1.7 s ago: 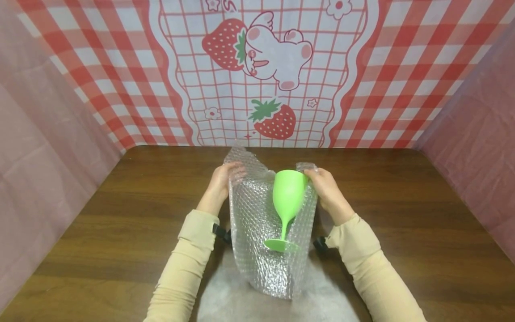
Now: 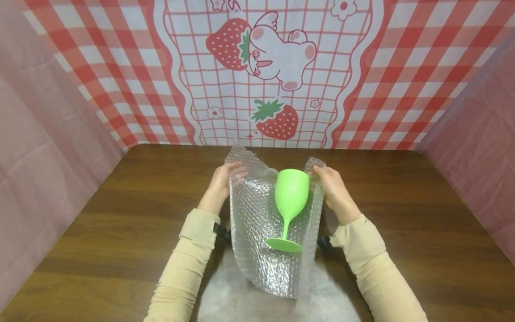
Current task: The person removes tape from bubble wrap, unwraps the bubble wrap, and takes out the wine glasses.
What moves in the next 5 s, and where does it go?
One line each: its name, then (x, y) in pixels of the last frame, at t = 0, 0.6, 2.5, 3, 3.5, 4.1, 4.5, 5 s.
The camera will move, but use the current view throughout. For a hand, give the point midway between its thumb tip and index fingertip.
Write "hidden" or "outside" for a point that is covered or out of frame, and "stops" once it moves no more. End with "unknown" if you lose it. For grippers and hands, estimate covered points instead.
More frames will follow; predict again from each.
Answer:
green plastic wine glass: (291, 199) (291, 198) (282, 197) (281, 194) (280, 190) (281, 190) (286, 189) (279, 191)
clear bubble wrap sheet: (273, 226) (274, 226) (280, 225) (281, 222) stops
left hand: (245, 163) (244, 163) (242, 163) (236, 161) (231, 159) (232, 156) (233, 160) (234, 166)
right hand: (316, 170) (319, 169) (331, 168) (334, 167) (338, 168) (339, 174) (341, 172) (342, 170)

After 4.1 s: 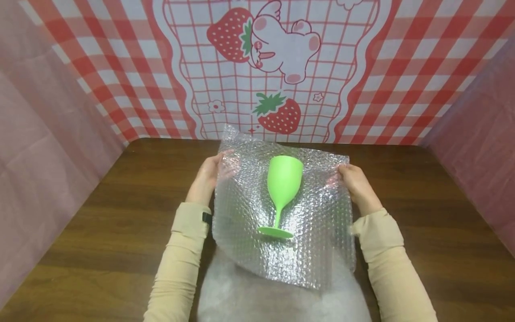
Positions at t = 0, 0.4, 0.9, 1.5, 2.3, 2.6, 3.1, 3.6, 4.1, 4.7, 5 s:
left hand: (234, 151) (234, 155) (236, 161) (236, 162) (240, 164) stops
right hand: (342, 170) (344, 167) (345, 166) (348, 168) (356, 156) (347, 157) (342, 162) (327, 167) (317, 173) (312, 180) (306, 183)

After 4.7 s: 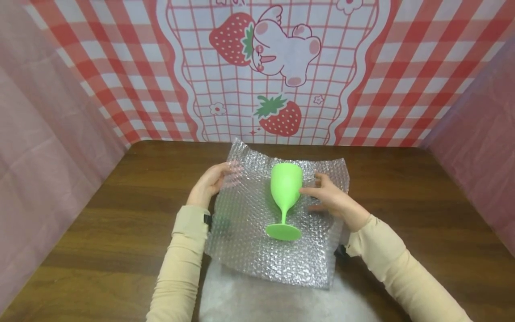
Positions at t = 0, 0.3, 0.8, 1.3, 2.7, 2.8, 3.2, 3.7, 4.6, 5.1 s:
green plastic wine glass: (286, 191) (284, 190) (287, 190) (291, 190) (301, 189) (301, 187) (302, 183) (308, 176) (324, 153) (339, 146)
right hand: (313, 182) (307, 185) (299, 186) (299, 188) (312, 190) (312, 189) (314, 184) (316, 179) (323, 151) (336, 145)

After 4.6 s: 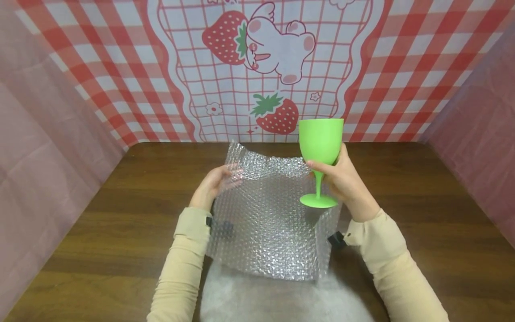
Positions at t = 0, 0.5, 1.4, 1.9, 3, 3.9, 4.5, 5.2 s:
green plastic wine glass: (320, 150) (336, 143) (360, 135) (383, 129) (426, 125) (420, 134) (404, 144) (394, 151)
right hand: (320, 149) (332, 142) (355, 133) (377, 128) (422, 120) (415, 132) (401, 141) (388, 149)

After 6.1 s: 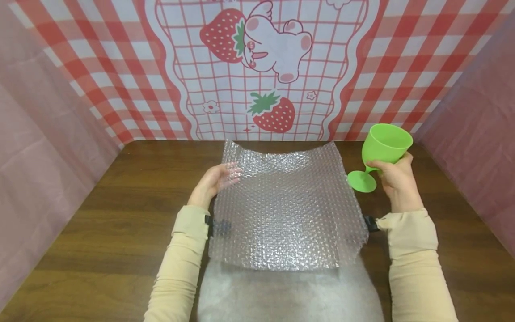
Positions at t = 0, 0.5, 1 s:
right hand: (384, 154) (398, 152) (401, 145)

